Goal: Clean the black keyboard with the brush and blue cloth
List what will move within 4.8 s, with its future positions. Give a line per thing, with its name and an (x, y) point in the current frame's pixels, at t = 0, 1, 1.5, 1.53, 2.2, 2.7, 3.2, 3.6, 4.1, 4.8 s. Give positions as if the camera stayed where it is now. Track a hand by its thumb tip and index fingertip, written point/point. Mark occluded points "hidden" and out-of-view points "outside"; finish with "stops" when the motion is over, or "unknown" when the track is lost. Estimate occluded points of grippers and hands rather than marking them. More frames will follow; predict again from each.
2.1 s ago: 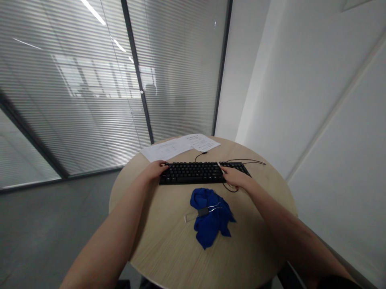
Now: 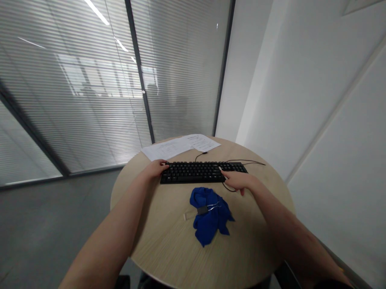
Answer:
small white cleaning brush: (223, 173) (225, 173) (223, 173) (223, 173) (223, 173) (225, 177) (226, 182) stops
right hand: (225, 183)/(220, 171) (229, 181)/(222, 170) (226, 183)/(220, 171) (226, 183)/(220, 172) (226, 185)/(222, 177) (228, 187)/(223, 175) (231, 194)/(224, 179) (231, 194)/(224, 179) (231, 193)/(224, 178) (233, 195)/(225, 181)

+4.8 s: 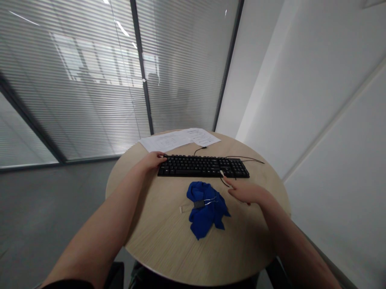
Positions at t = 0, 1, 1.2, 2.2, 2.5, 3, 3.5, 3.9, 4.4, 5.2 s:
small white cleaning brush: (225, 178) (225, 172) (226, 172) (222, 165) (221, 164) (233, 162) (232, 161) (232, 162) (232, 163) (233, 167)
right hand: (230, 191)/(223, 176) (228, 181)/(222, 171) (230, 181)/(224, 171) unknown

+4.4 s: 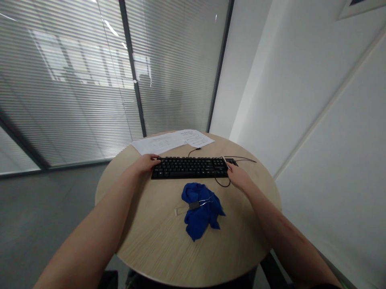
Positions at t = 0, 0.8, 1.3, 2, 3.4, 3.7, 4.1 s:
small white cleaning brush: (226, 163) (227, 168) (226, 167) (228, 172) (230, 175) (233, 178) (235, 175)
right hand: (229, 169)/(225, 162) (229, 175)/(224, 169) (229, 175)/(224, 168) (233, 179)/(226, 174) (238, 185)/(230, 180) (241, 187)/(231, 182) (244, 183)/(234, 174)

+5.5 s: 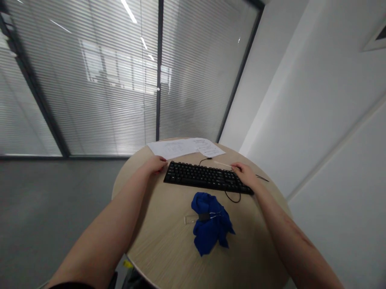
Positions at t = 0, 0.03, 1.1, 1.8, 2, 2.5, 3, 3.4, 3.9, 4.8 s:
small white cleaning brush: (226, 165) (222, 164) (184, 162) (190, 165) (189, 165) (196, 166) (205, 167) (213, 168) (224, 170) (241, 171)
left hand: (169, 164)/(168, 164) (169, 164)/(168, 164) (176, 173)/(164, 175) stops
right hand: (232, 167)/(229, 167) (229, 167)/(226, 166) (189, 163)/(183, 162) (197, 166)/(191, 166) (196, 166)/(190, 166) (202, 166)/(197, 168) (211, 168)/(206, 169) (219, 169)/(214, 170) (230, 170)/(225, 172) (247, 172)/(242, 173)

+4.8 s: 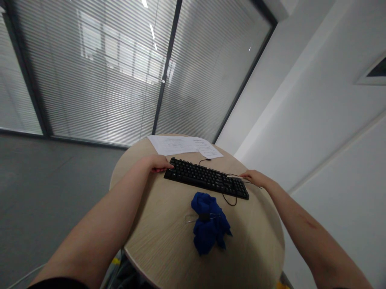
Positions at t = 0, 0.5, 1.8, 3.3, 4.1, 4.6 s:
small white cleaning brush: (238, 176) (224, 163) (181, 161) (213, 173) (231, 178) (232, 166)
right hand: (244, 177)/(238, 178) (231, 165)/(225, 165) (187, 163)/(182, 161) (221, 174)/(215, 174) (238, 179)/(232, 179) (239, 169)/(232, 169)

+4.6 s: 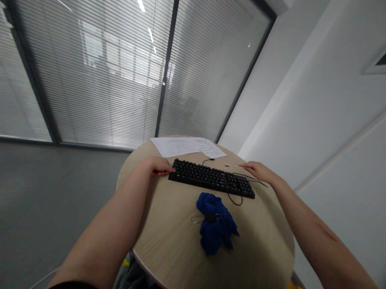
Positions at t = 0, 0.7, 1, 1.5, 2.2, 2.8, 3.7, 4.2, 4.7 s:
small white cleaning brush: (236, 165) (183, 166) (183, 166) (183, 167) (198, 171) (218, 176) (236, 178) (193, 170) (182, 168)
left hand: (178, 173)/(166, 173) (174, 175)/(165, 173) (175, 175)/(165, 174) (174, 176)/(164, 173) (175, 176)/(164, 173) (174, 176)/(164, 173) (175, 174)/(164, 173) (172, 159)/(170, 161) (175, 162)/(175, 162)
right hand: (243, 168)/(236, 168) (189, 167)/(184, 167) (190, 167)/(185, 166) (191, 169)/(186, 168) (206, 172)/(201, 172) (226, 177)/(221, 177) (244, 179)/(237, 180) (203, 170)/(196, 169) (191, 169)/(185, 169)

